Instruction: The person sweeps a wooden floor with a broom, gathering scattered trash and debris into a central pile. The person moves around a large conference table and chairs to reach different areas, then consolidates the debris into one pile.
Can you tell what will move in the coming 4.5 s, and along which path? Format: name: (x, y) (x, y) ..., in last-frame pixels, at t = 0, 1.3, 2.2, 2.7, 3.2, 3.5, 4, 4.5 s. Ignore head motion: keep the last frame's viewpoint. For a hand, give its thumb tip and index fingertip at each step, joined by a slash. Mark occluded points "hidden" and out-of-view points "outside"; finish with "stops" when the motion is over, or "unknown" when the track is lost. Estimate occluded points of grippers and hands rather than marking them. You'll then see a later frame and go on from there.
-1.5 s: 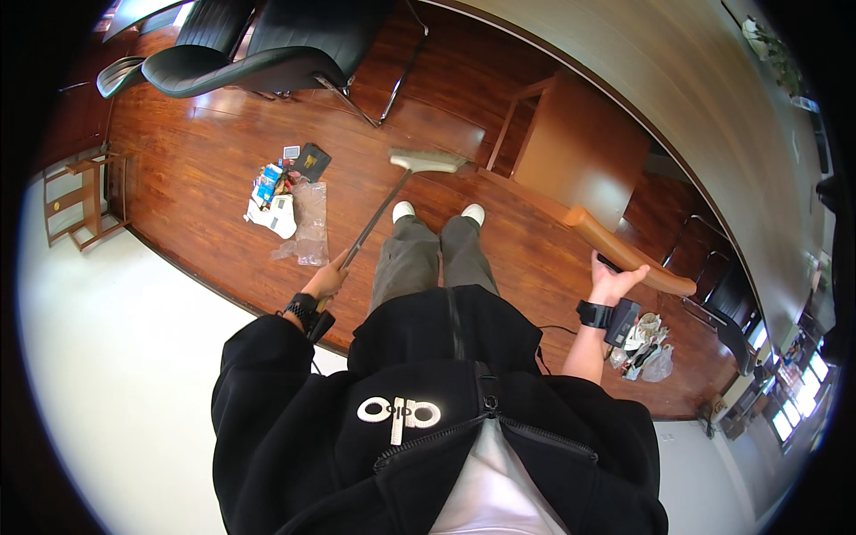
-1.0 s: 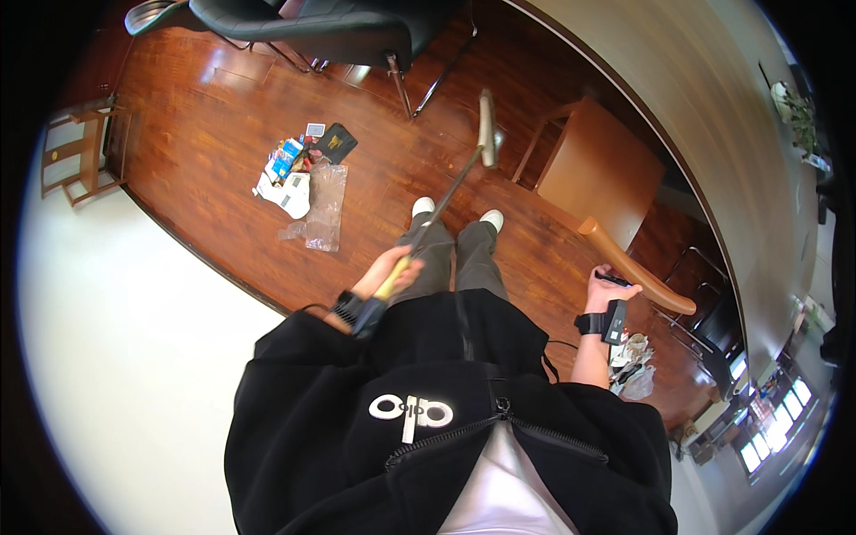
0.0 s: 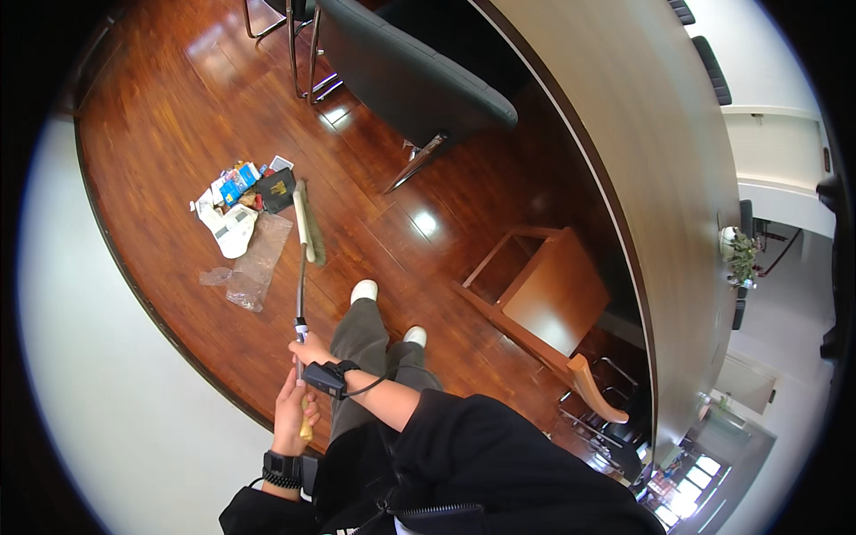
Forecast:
broom with yellow grip: (301, 288) (295, 375) (497, 370) (551, 357) (577, 320) (593, 333) (579, 306) (582, 293)
wooden chair: (542, 308) (542, 308) (549, 302) (560, 313) (580, 303) (599, 319) (599, 301) (610, 305)
small black handheld device: (301, 329) (334, 382) (575, 392) (578, 388) (598, 361) (611, 378) (599, 352) (605, 352)
left hand: (301, 384)/(300, 366) (324, 449)/(314, 429) (510, 374)/(506, 367) (572, 339)/(563, 341) (597, 303)/(586, 306) (611, 319)/(601, 322) (598, 296)/(587, 294) (602, 286)/(586, 286)
right hand: (291, 344)/(296, 349) (326, 391)/(329, 398) (601, 382)/(585, 383) (600, 372)/(589, 376) (619, 347)/(609, 349) (635, 363)/(624, 366) (621, 338)/(609, 341) (627, 336)/(615, 342)

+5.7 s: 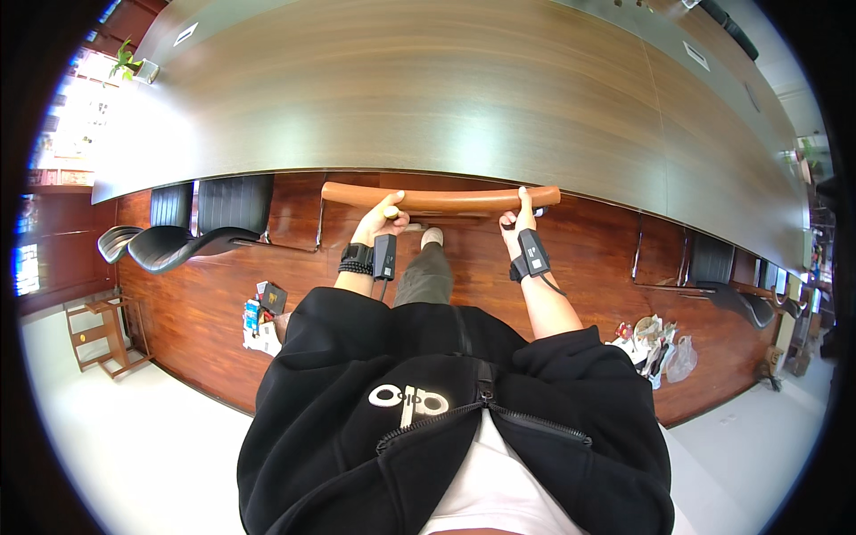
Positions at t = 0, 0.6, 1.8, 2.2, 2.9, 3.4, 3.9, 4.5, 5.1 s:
broom with yellow grip: (393, 214) (385, 210) (320, 384) (284, 416) (265, 383) (303, 384) (348, 400) (378, 418) (247, 358)
wooden chair: (441, 198) (437, 201) (496, 161) stops
small black handheld device: (514, 221) (506, 224) (355, 405) (320, 418) (293, 405) (338, 434) (390, 462) (390, 471) (277, 383)
blue packet: (251, 316) (251, 316) (251, 316) (251, 316) (251, 316) (251, 334) (289, 337) (302, 335) (302, 335)
white printed paper wrapper: (263, 338) (263, 338) (263, 338) (263, 338) (263, 338) (288, 358) (353, 364) (441, 382) (458, 357)
clear plastic wrapper: (282, 339) (282, 339) (282, 339) (282, 339) (282, 339) (322, 366) (382, 371) (462, 379) (479, 361)
left hand: (399, 191)/(395, 202) (393, 188)/(391, 196) (364, 416)/(365, 414) (315, 417)/(317, 415) (307, 383)/(309, 381) (357, 408)/(355, 411) (393, 434)/(380, 423) (399, 453)/(399, 451) (278, 371)/(276, 371)
right hand: (521, 187)/(518, 196) (519, 191)/(512, 199) (354, 416)/(365, 420) (318, 423)/(328, 431) (289, 405)/(288, 412) (335, 431)/(334, 442) (383, 458)/(375, 462) (378, 477)/(375, 479) (272, 389)/(275, 400)

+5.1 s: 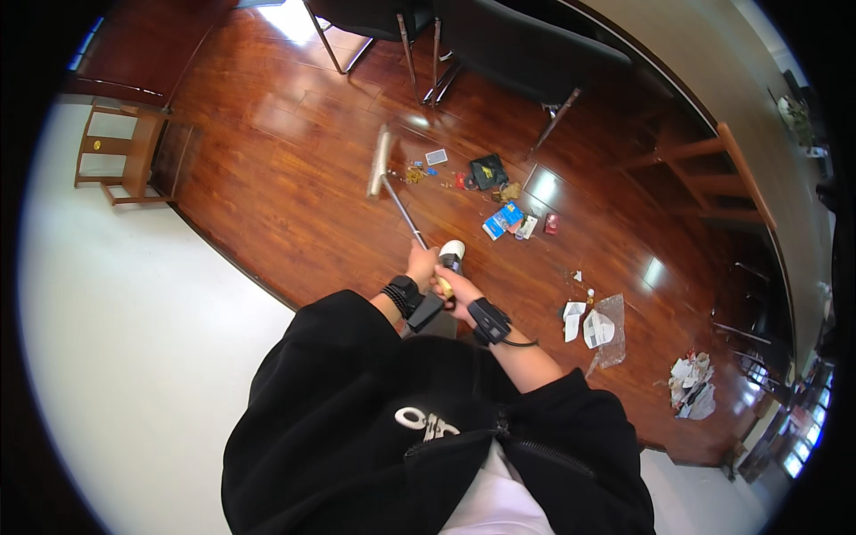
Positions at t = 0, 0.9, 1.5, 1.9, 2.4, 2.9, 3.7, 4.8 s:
broom with yellow grip: (407, 218) (504, 248) (511, 230) (531, 257) (594, 326) (575, 303) (604, 360) (610, 256)
small black handheld device: (451, 262) (517, 328) (515, 307) (552, 334) (605, 391) (584, 371) (617, 419) (632, 305)
black pouch with gold print: (488, 173) (545, 186) (574, 203) stops
blue packet: (503, 221) (513, 216) (546, 250) (546, 250) (608, 291) (632, 305) (632, 316) (684, 335)
white printed paper wrapper: (599, 328) (599, 328) (599, 328) (599, 328) (625, 309) (646, 326) (649, 338) (685, 353)
clear plastic wrapper: (609, 334) (609, 334) (609, 334) (609, 334) (631, 322) (643, 335) (649, 347) (683, 360)
small red packet: (551, 223) (560, 200) (589, 224) (589, 224) (616, 251) (629, 261) stops
folded white paper: (572, 320) (572, 320) (572, 320) (572, 320) (602, 314) (625, 327) (630, 341) (673, 348)
left hand: (438, 249)/(431, 248) (502, 311)/(491, 295) (505, 285)/(502, 277) (527, 311)/(515, 307) (584, 369)/(574, 363) (565, 348)/(561, 341) (595, 401)/(588, 397) (606, 290)/(605, 295)
right hand: (438, 268)/(435, 282) (508, 320)/(497, 325) (498, 302)/(488, 303) (538, 330)/(531, 328) (594, 388)/(587, 386) (574, 370)/(565, 376) (610, 418)/(605, 418) (627, 308)/(620, 310)

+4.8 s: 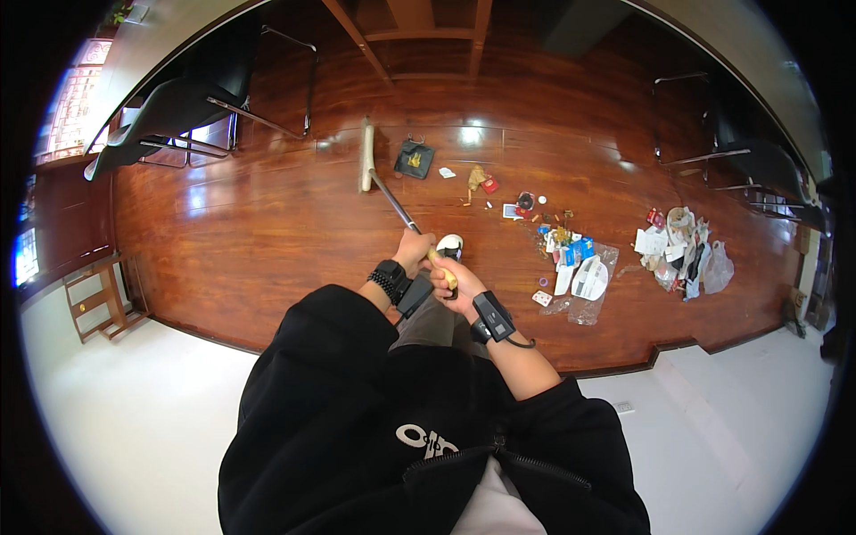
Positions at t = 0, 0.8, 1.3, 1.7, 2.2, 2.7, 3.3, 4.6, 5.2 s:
broom with yellow grip: (399, 210) (535, 273) (544, 293) (509, 299) (587, 312) (528, 297) (587, 329) (620, 269) (657, 276)
small black handheld device: (452, 253) (559, 351) (560, 367) (553, 351) (601, 379) (611, 377) (620, 376) (659, 322) (681, 322)
black pouch with gold print: (415, 159) (545, 205) (599, 239) (599, 239) (603, 224) (604, 220) (604, 220) (604, 220) (653, 225)
blue packet: (576, 251) (575, 237) (595, 263) (595, 263) (608, 252) (616, 246) (616, 246) (616, 246) (662, 208)
white printed paper wrapper: (590, 278) (589, 262) (609, 293) (609, 293) (606, 283) (609, 281) (609, 281) (609, 281) (656, 264)
clear plastic wrapper: (590, 289) (589, 274) (606, 305) (606, 305) (600, 294) (600, 291) (600, 291) (600, 291) (653, 282)
folded white paper: (563, 278) (561, 264) (577, 289) (577, 289) (587, 274) (594, 272) (594, 272) (594, 272) hidden
left hand: (437, 241)/(437, 248) (547, 330)/(533, 322) (547, 339)/(545, 330) (529, 330)/(526, 333) (588, 358)/(584, 358) (543, 326)/(542, 331) (587, 355)/(586, 359) (629, 301)/(627, 306) (658, 311)/(656, 316)
right hand: (440, 261)/(433, 268) (543, 353)/(539, 351) (544, 370)/(541, 377) (544, 355)/(538, 357) (589, 383)/(585, 384) (556, 356)/(550, 361) (611, 377)/(606, 380) (651, 322)/(642, 324) (671, 330)/(666, 331)

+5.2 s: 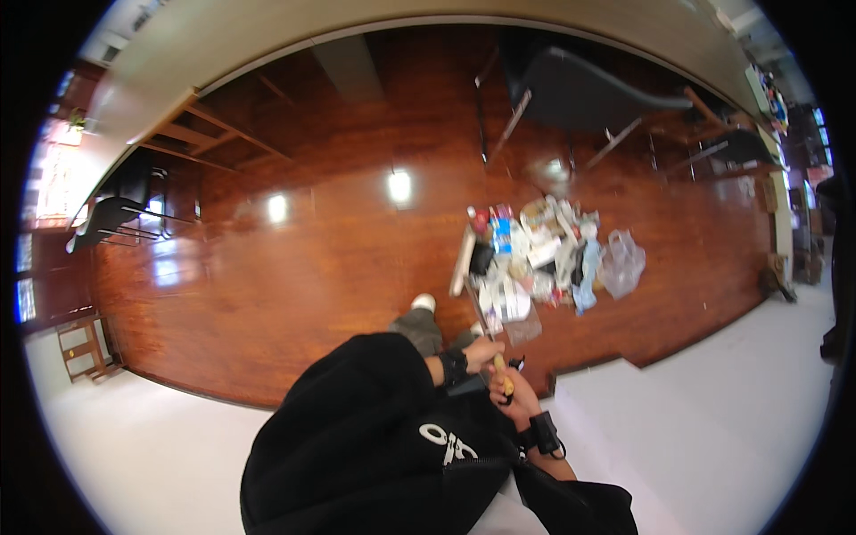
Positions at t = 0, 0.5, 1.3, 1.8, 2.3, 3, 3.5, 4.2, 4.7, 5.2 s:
broom with yellow grip: (479, 314) (435, 307) (493, 302) (480, 290) (470, 325) (499, 353) (523, 332) (629, 276) (636, 287) (689, 284)
small black handheld device: (518, 365) hidden hidden hidden hidden hidden hidden hidden (624, 302) (685, 301)
black pouch with gold print: (480, 258) (483, 299) (477, 288) (483, 280) stops
blue packet: (502, 237) (509, 264) stops
white printed paper wrapper: (512, 302) (515, 311) (518, 325) (518, 325) (513, 325) (507, 325) (523, 321) (549, 315) stops
clear plastic wrapper: (522, 325) hidden hidden hidden hidden (511, 334) hidden hidden hidden (566, 343)
left hand: (503, 357)/(502, 362) (466, 313)/(468, 320) (520, 346)/(500, 338) (497, 320)/(494, 316) (500, 333)/(498, 333) (527, 349)/(530, 353) (557, 336)/(544, 328) (609, 292)/(611, 302) (636, 312)/(633, 310) (701, 315)/(697, 313)
right hand: (500, 376)/(492, 378) (466, 330)/(466, 337) (518, 354)/(513, 357) (493, 337)/(495, 341) (514, 350)/(524, 352) (534, 366)/(537, 371) (577, 351)/(584, 358) (621, 305)/(614, 324) (613, 292)/(606, 304) (681, 302)/(678, 315)

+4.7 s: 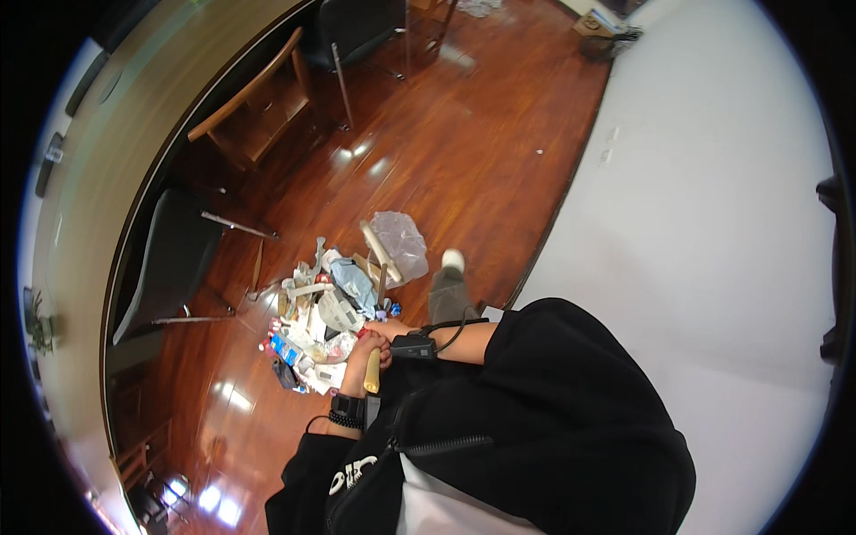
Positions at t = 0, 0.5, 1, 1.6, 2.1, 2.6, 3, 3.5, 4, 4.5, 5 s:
broom with yellow grip: (381, 297) (437, 229) (441, 161) (416, 254) (471, 219) (454, 273) (429, 273) (478, 160) (462, 98) (458, 93) (461, 79)
small black handheld device: (393, 309) (456, 241) (449, 177) (428, 270) (481, 233) (461, 280) (448, 276) (480, 173) (466, 107) outside outside
translucent plastic bag: (400, 246) (400, 246) (400, 246) (416, 259) (420, 263) (416, 265) (391, 277) (414, 250) stops
left hand: (385, 337)/(382, 337) (477, 252)/(472, 252) (459, 191)/(463, 190) (452, 281)/(452, 276) (496, 253)/(501, 253) (475, 290)/(484, 291) (469, 289)/(468, 287) (493, 175)/(494, 175) (478, 106)/(479, 107) (465, 106)/(466, 107) (479, 90)/(482, 91)
right hand: (369, 319)/(374, 334) (448, 253)/(458, 268) (446, 191)/(455, 199) (431, 284)/(447, 290) (476, 248)/(489, 255) (460, 292)/(471, 297) (449, 287)/(456, 294) (471, 181)/(483, 188) (464, 108)/(472, 118) outside outside

